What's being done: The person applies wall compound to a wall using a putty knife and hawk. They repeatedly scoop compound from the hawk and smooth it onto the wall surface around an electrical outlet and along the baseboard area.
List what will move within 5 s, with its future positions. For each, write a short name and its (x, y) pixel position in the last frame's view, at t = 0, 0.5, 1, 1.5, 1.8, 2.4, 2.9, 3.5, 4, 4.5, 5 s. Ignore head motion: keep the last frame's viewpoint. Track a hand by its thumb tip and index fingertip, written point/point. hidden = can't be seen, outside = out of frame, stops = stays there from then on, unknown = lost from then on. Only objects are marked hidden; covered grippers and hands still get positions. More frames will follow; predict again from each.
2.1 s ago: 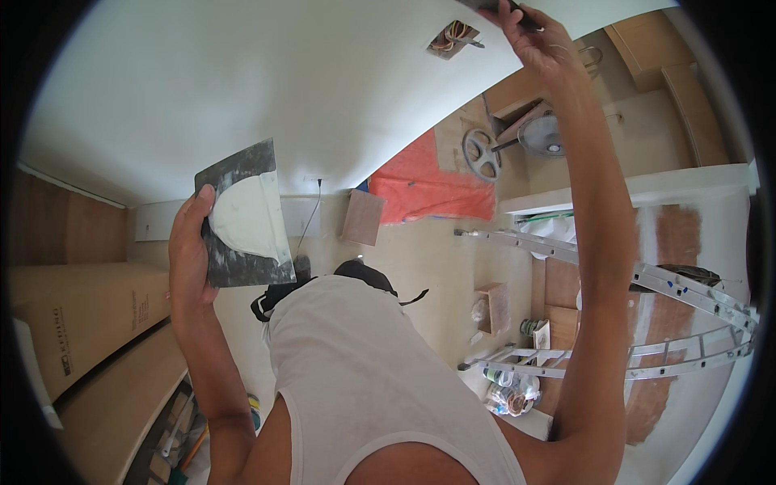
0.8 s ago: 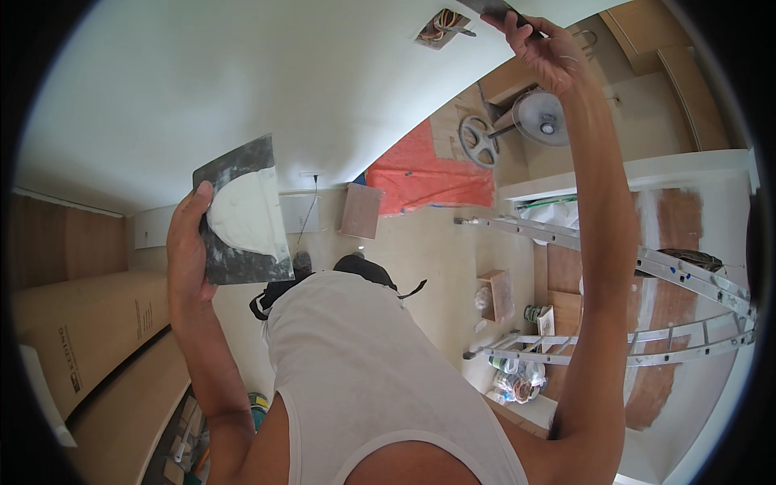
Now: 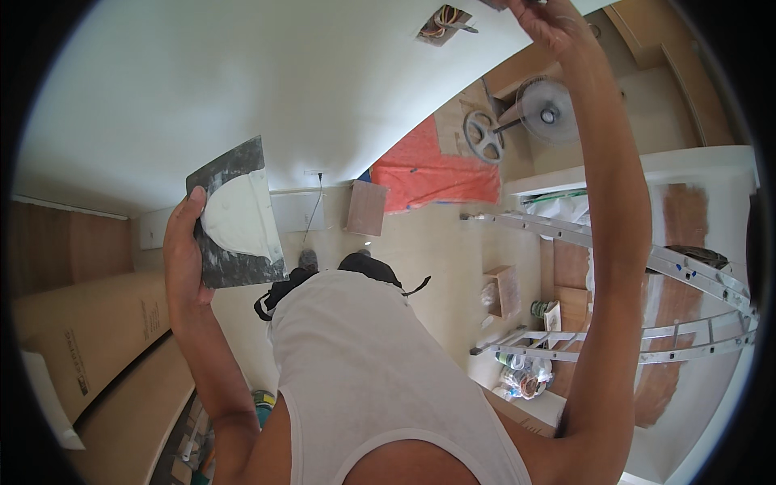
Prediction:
wide metal scraper with mound of compound (hawk): (235, 213) (290, 204) (320, 187) (242, 210) (260, 181) (314, 134) (340, 142) (367, 150) (374, 260) (369, 273) (371, 273)
metal putty knife with black grip: (495, 4) (470, 126) (492, 80) (497, 72) (486, 151) (464, 164) (441, 146) (503, 128) (480, 63) (467, 39) (461, 36)
left hand: (196, 186)/(220, 188) (249, 172)/(276, 166) (276, 157)/(307, 147) (201, 196)/(226, 180) (217, 160)/(249, 145) (290, 75)/(313, 95) (325, 71)/(347, 98) (339, 107)/(358, 115) (339, 256)/(355, 245) (337, 277)/(350, 264) (339, 278)/(350, 264)
right hand: outside (482, 135)/(473, 129) (492, 104)/(491, 69) (491, 88)/(490, 65) (484, 168)/(490, 156) (453, 184)/(469, 162) (448, 191)/(432, 174) (509, 140)/(504, 110) (501, 82)/(478, 77) (491, 60)/(466, 55) (486, 54)/(461, 51)

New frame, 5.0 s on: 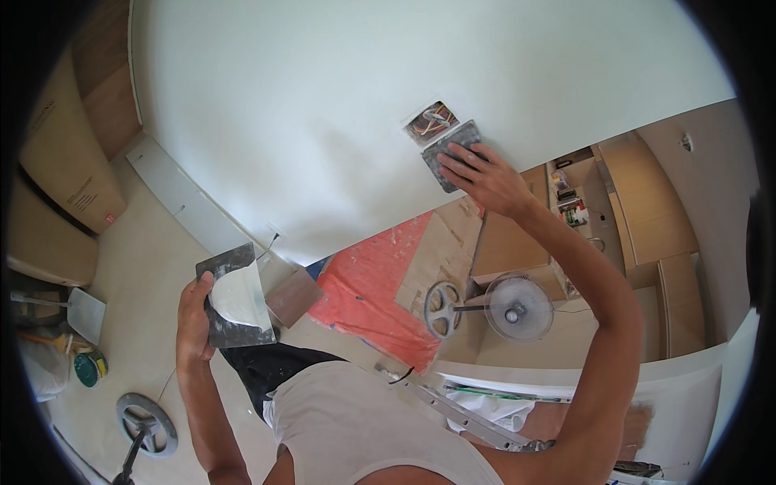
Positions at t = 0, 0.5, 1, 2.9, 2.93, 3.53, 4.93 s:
wide metal scraper with mound of compound (hawk): (235, 297) (237, 296) (235, 296) (278, 283) (279, 283) (292, 273) (288, 281)
metal putty knife with black grip: (453, 155) (452, 154) (467, 160) (486, 158) (482, 160) (460, 175) (405, 183)
left hand: (207, 272)/(226, 275) (209, 270)/(228, 275) (207, 271)/(227, 276) (248, 256)/(273, 248) (246, 258)/(271, 251) (260, 247)/(284, 244) (255, 255)/(281, 251)
right hand: (466, 183)/(445, 168) (467, 182)/(447, 167) (479, 189)/(460, 173) (478, 179)/(472, 152) (476, 179)/(469, 152) (452, 191)/(451, 164) (399, 197)/(391, 177)

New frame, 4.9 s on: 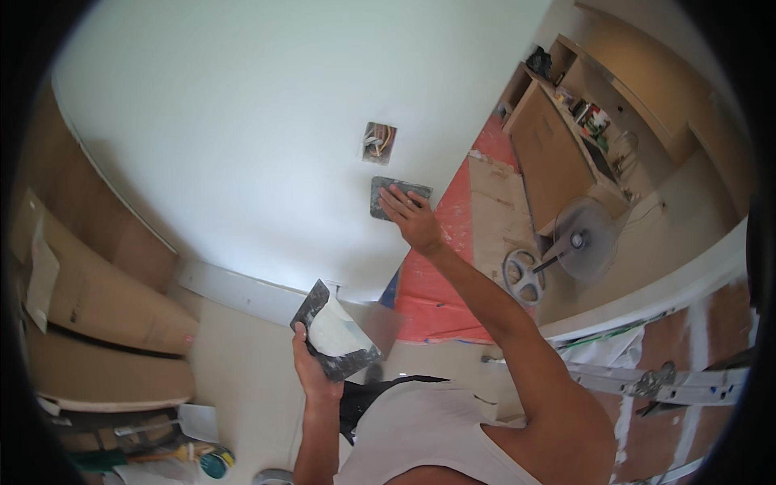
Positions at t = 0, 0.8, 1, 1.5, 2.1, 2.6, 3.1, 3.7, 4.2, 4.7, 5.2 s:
wide metal scraper with mound of compound (hawk): (332, 332) (271, 263) (232, 238) (209, 236) (233, 226) (210, 233) (205, 235) (221, 222) (230, 207) (220, 215) (201, 194)
metal putty knife with black grip: (398, 199) (395, 233) (440, 157) (416, 154) (358, 216) (440, 152) (414, 185) (343, 236) (293, 234) (283, 232) (339, 186)
left hand: (296, 325)/(316, 312) (244, 238)/(266, 237) (209, 216)/(231, 216) (197, 214)/(214, 217) (226, 194)/(244, 200) (200, 207)/(214, 214) (194, 210)/(210, 215) (212, 194)/(230, 198) (229, 164)/(250, 179) (231, 175)/(259, 182) (196, 155)/(210, 164)
right hand: (401, 213)/(382, 202) (389, 253)/(392, 223) (446, 188)/(456, 149) (417, 190)/(426, 153) (360, 256)/(353, 212) (434, 181)/(426, 143) (407, 206)/(403, 177) (336, 245)/(351, 234) (286, 269)/(264, 238) (275, 265)/(256, 242) (324, 201)/(342, 179)

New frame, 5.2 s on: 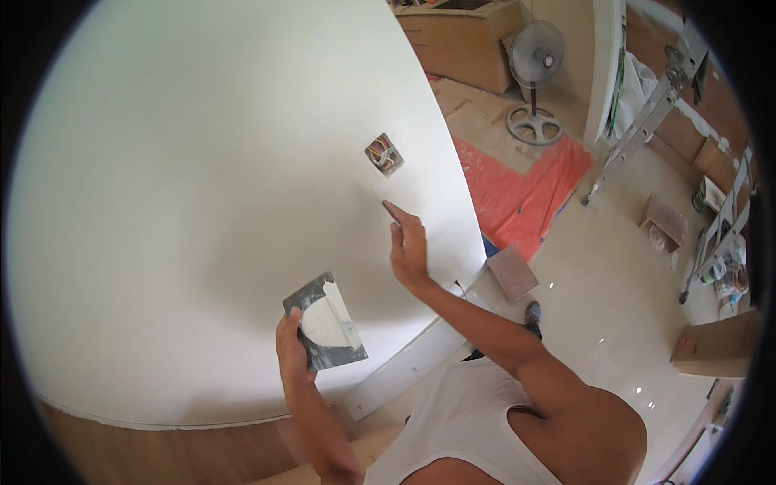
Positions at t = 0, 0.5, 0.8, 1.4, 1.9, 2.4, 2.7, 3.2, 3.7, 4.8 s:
wide metal scraper with mound of compound (hawk): (325, 323) (324, 343) (324, 344) (325, 341) (324, 343) (324, 342) (324, 341) (322, 342) (320, 346) (314, 316)
metal putty knife with black grip: (393, 211) (373, 190) (367, 195) (364, 181) (359, 193) (365, 181) (355, 185) (378, 203) (377, 198) (353, 277)
left hand: (292, 306)/(306, 301) (294, 331)/(304, 327) (293, 333)/(305, 330) (294, 330)/(306, 327) (294, 331)/(307, 328) (295, 331)/(306, 326) (295, 329)/(308, 327) (294, 328)/(305, 327) (292, 332)/(304, 332) (291, 312)/(304, 302)
right hand: (396, 231)/(390, 205) (376, 213)/(375, 183) (365, 218)/(363, 187) (363, 206)/(361, 174) (357, 218)/(352, 185) (362, 206)/(363, 173) (350, 212)/(348, 178) (379, 223)/(378, 197) (376, 217)/(374, 191) (372, 287)/(358, 271)

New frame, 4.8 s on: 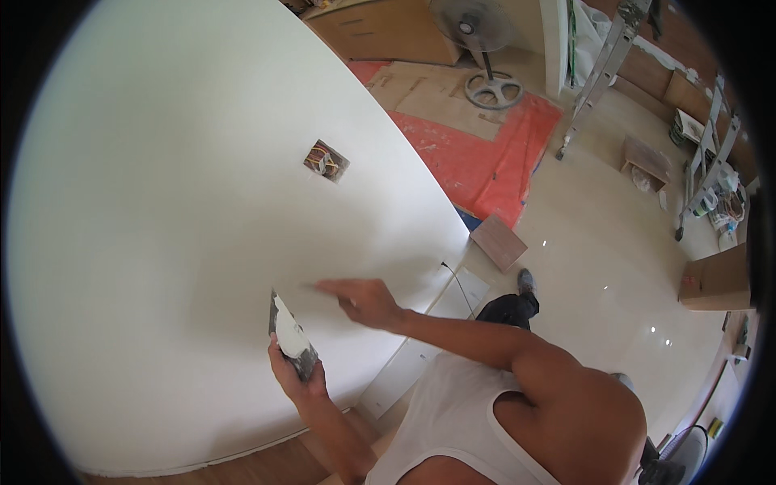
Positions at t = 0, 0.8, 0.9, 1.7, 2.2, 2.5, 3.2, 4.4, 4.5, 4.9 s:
wide metal scraper with mound of compound (hawk): (291, 336) (288, 353) (288, 351) (317, 349) (316, 350) (313, 350) (323, 343) stops
metal putty knife with black grip: (320, 289) (299, 200) (290, 194) (320, 328) (355, 210) (298, 196) (313, 288) (330, 178) stops
left hand: (268, 337)/(279, 324) (267, 354)/(277, 344) (268, 354)/(278, 344) (295, 353)/(302, 339) (290, 354)/(301, 341) (287, 353)/(298, 341) (301, 348)/(308, 335) stops
right hand: (342, 294)/(324, 282) (277, 213)/(307, 190) (265, 207)/(299, 183) (345, 335)/(315, 335) (350, 218)/(361, 201) (282, 212)/(307, 184) (321, 293)/(315, 283) (338, 184)/(328, 169) (335, 183)/(325, 167) (331, 172)/(323, 156)

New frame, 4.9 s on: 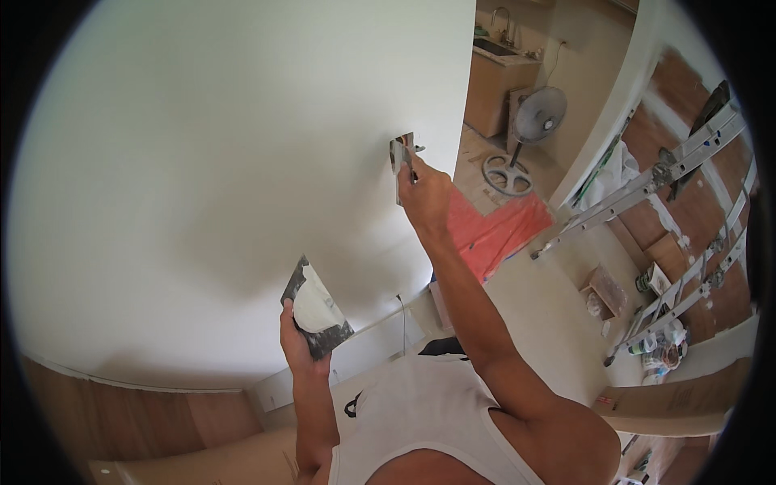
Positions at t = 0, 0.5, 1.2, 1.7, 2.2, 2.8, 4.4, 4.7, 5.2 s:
wide metal scraper with mound of compound (hawk): (315, 308) (326, 308) (356, 322) (430, 311) (471, 325) (474, 394) (529, 304) (505, 318) (395, 407)
metal putty knife with black grip: (405, 167) (391, 279) (397, 303) (472, 287) (499, 246) (434, 187) hidden (526, 288) (434, 362)
left hand: (286, 300)/(301, 290) (299, 306)/(313, 293) (339, 334)/(344, 311) (455, 312)/(434, 294) (444, 349)/(445, 323) (458, 423)/(452, 401) (502, 321)/(507, 306) (476, 334)/(480, 311) (394, 442)/(367, 417)
right hand: (408, 165)/(408, 148) (386, 273)/(376, 273) (392, 296)/(387, 270) (472, 269)/(458, 249) (505, 244)/(492, 238) (446, 195)/(430, 190) (535, 295)/(522, 286) (532, 281)/(516, 288) (451, 356)/(429, 322)

